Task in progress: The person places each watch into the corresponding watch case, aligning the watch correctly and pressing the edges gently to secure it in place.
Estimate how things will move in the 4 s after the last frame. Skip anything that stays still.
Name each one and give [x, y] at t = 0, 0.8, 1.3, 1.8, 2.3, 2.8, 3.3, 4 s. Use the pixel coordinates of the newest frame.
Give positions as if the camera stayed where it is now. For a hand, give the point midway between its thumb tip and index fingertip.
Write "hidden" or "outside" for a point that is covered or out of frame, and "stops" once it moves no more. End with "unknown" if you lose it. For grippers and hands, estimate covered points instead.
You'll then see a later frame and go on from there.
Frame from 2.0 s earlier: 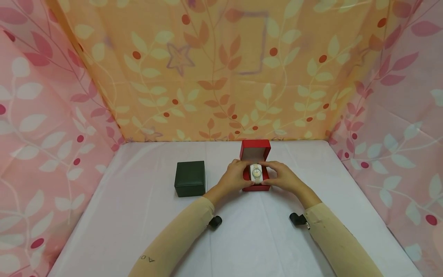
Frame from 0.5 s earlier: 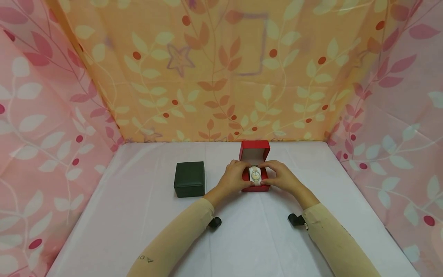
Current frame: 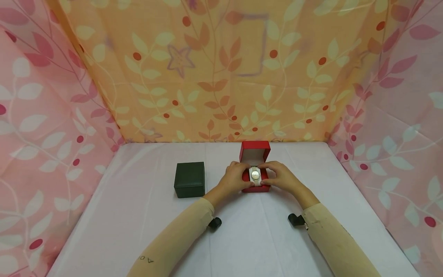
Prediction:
left hand: [252, 177] [252, 176] [252, 176] [250, 175] [245, 173] [241, 170] [238, 160] [242, 150]
right hand: [260, 176] [259, 176] [259, 176] [260, 176] [264, 174] [269, 173] [273, 167] [275, 155]

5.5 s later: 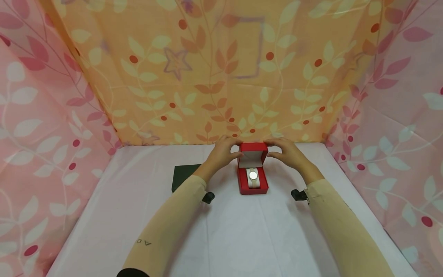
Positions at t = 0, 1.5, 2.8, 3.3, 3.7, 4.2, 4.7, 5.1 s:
red hinged watch case: [253, 168] [254, 173] [254, 175] stops
left hand: [243, 149] [244, 158] [245, 165] [245, 168] [245, 170] [245, 172] [245, 176] [245, 177]
right hand: [265, 149] [268, 159] [268, 165] [269, 168] [269, 169] [270, 172] [269, 176] [269, 177]

